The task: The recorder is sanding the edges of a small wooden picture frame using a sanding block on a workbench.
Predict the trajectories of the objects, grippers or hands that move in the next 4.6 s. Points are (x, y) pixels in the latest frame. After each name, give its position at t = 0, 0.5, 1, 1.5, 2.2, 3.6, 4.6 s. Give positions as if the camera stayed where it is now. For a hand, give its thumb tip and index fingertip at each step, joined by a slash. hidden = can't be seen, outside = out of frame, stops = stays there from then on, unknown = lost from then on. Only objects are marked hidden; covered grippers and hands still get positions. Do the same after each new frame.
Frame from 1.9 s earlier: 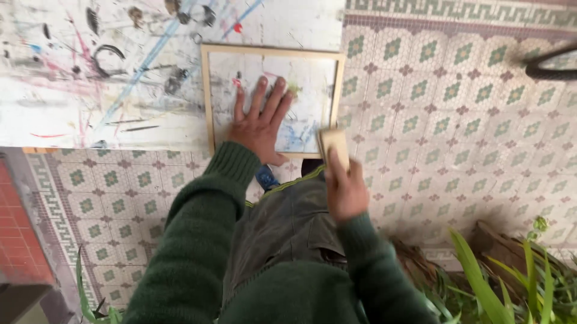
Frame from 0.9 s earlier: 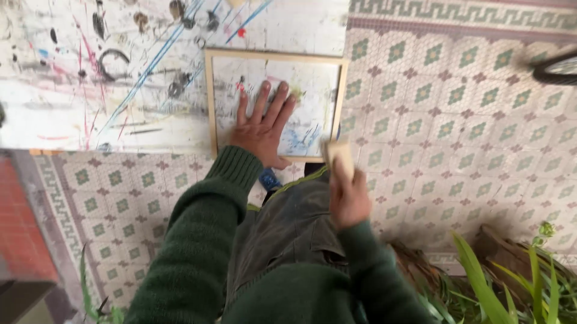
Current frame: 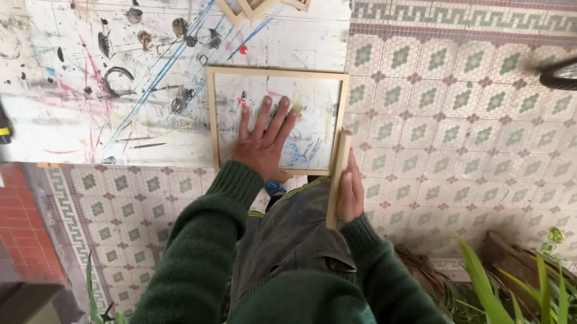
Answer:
wooden sanding block: (338, 179) (344, 155) (342, 148) (349, 115) (348, 133) (342, 162) (342, 165)
right hand: (350, 166)/(352, 137) (357, 140)/(354, 111) (353, 143)/(354, 115) (360, 111)/(359, 79) (361, 125)/(362, 97) (361, 119)/(364, 92) (355, 151)/(354, 129)

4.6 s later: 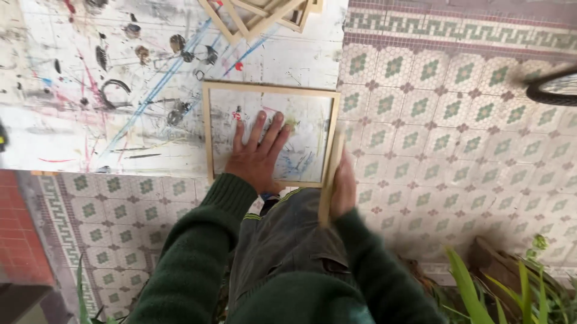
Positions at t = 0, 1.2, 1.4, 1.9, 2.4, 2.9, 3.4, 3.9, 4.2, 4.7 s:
wooden sanding block: (331, 177) (335, 163) (336, 147) (342, 117) (350, 98) (349, 93) (347, 109) (347, 84) (345, 86) (345, 80)
left hand: (281, 188)/(284, 125) (285, 181)/(285, 119) (279, 189)/(286, 124) (285, 188)/(285, 124) (283, 192)/(288, 125) (283, 187)/(287, 125) (280, 186)/(286, 126) (282, 186)/(287, 120) (288, 125)/(278, 93) (289, 86)/(280, 76)
right hand: (345, 165)/(344, 142) (346, 163)/(348, 138) (350, 141)/(353, 115) (355, 116)/(357, 89) (362, 91)/(367, 63) (350, 100)/(360, 73) (340, 134)/(348, 112) (343, 102)/(349, 79) (331, 101)/(341, 73) (335, 93)/(346, 68)

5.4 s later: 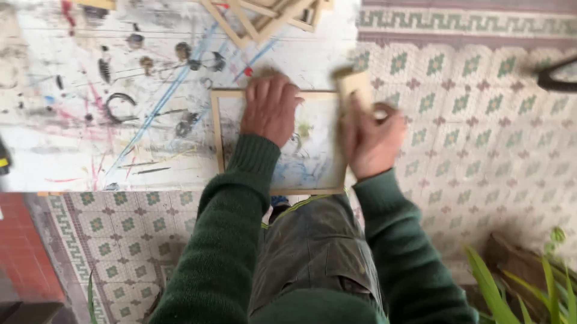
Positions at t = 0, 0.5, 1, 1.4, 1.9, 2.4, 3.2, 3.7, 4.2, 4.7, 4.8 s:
wooden sanding block: (358, 106) (338, 60) (330, 103) (337, 111) (360, 74) (328, 73) (324, 102) (351, 90) (324, 74) (343, 108) (353, 72)
right hand: (341, 114)/(345, 92) (336, 81)/(344, 54) (320, 115)/(328, 92) (330, 120)/(334, 101) (349, 100)/(360, 74) (333, 80)/(341, 57) (321, 113)/(324, 93) (340, 106)/(341, 90) (324, 89)/(331, 59) (332, 118)/(338, 98) (340, 96)/(354, 75)

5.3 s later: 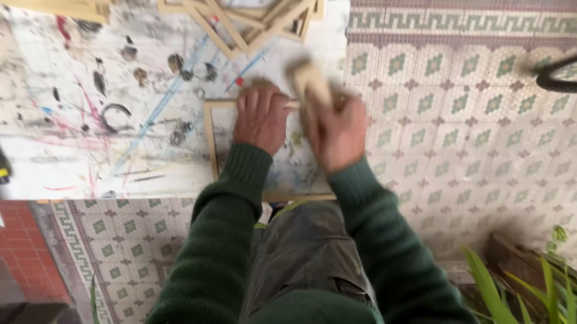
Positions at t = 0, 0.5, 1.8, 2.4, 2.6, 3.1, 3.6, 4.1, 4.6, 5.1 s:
light wooden picture frame: (273, 150) (272, 150) (271, 143) (269, 142) (269, 142) (268, 144) (262, 148) (282, 141) (251, 123) (293, 124)
wooden sanding block: (316, 96) (343, 113) (338, 210) (340, 155) (344, 135) (342, 128) (337, 131) (387, 267) (389, 267) (385, 270)
left hand: (289, 110)/(284, 103) (289, 106)/(280, 97) (286, 103)/(278, 95) (286, 105)/(279, 97) (285, 106)/(278, 97) (286, 106)/(278, 98) (284, 107)/(275, 97) (255, 109)/(244, 104) (247, 182)/(244, 164) (294, 181)/(298, 178)
right hand: (317, 108)/(319, 82) (331, 126)/(334, 104) (342, 198)/(343, 179) (351, 147)/(348, 130) (355, 133)/(353, 112) (348, 132)/(352, 108) (336, 148)/(343, 131) (392, 260)/(402, 242) (395, 259)/(404, 242) (389, 263)/(395, 243)

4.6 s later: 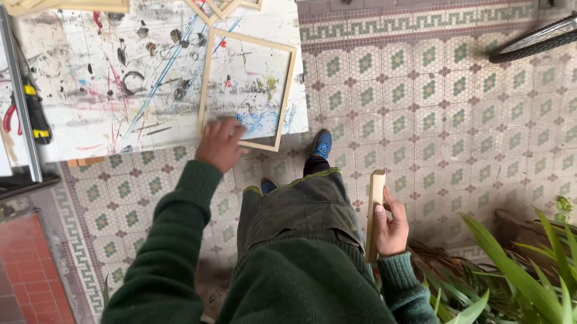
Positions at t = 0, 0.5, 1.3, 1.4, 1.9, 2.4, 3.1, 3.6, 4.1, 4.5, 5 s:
light wooden picture frame: (246, 90) (280, 89) (280, 88) (279, 88) (277, 89) (283, 97) stops
wooden sanding block: (375, 216) (370, 217) (364, 197) (363, 195) (335, 130) (332, 59) (333, 125) (336, 87) (333, 73) (334, 77) (333, 66)
left hand: (243, 144)/(241, 127) (284, 143)/(287, 138) (284, 143)/(285, 141) (284, 143)/(285, 140) (296, 154)/(294, 94) (301, 155)/(301, 100) (305, 151)/(302, 97) (304, 153)/(301, 94) (306, 153)/(301, 95) (302, 155)/(300, 97) (300, 155)/(301, 98)
right hand: (379, 207)/(386, 191) (373, 208)/(377, 191) (364, 186)/(366, 169) (365, 184)/(365, 167) (342, 118)/(341, 104) (338, 56)/(339, 41) (339, 116)/(339, 100) (338, 87)/(342, 71) (339, 69)/(340, 51) (325, 77)/(336, 57) (328, 61)/(339, 43)

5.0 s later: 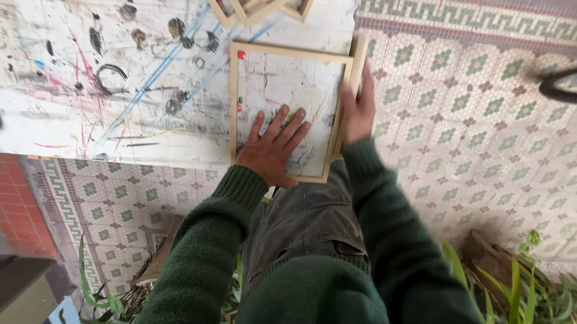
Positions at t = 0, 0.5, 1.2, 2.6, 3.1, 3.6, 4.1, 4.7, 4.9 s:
wooden sanding block: (352, 87) (360, 64) (360, 63) (348, 115) (352, 100) (347, 124) (347, 107) (344, 137) (339, 178)
right hand: (348, 83)/(366, 57) (353, 66)/(372, 39) (352, 67)/(369, 37) (342, 119)/(361, 92) (351, 107)/(363, 78) (340, 141)/(348, 118) (344, 125)/(352, 102) (338, 148)/(346, 127) (336, 185)/(339, 164)

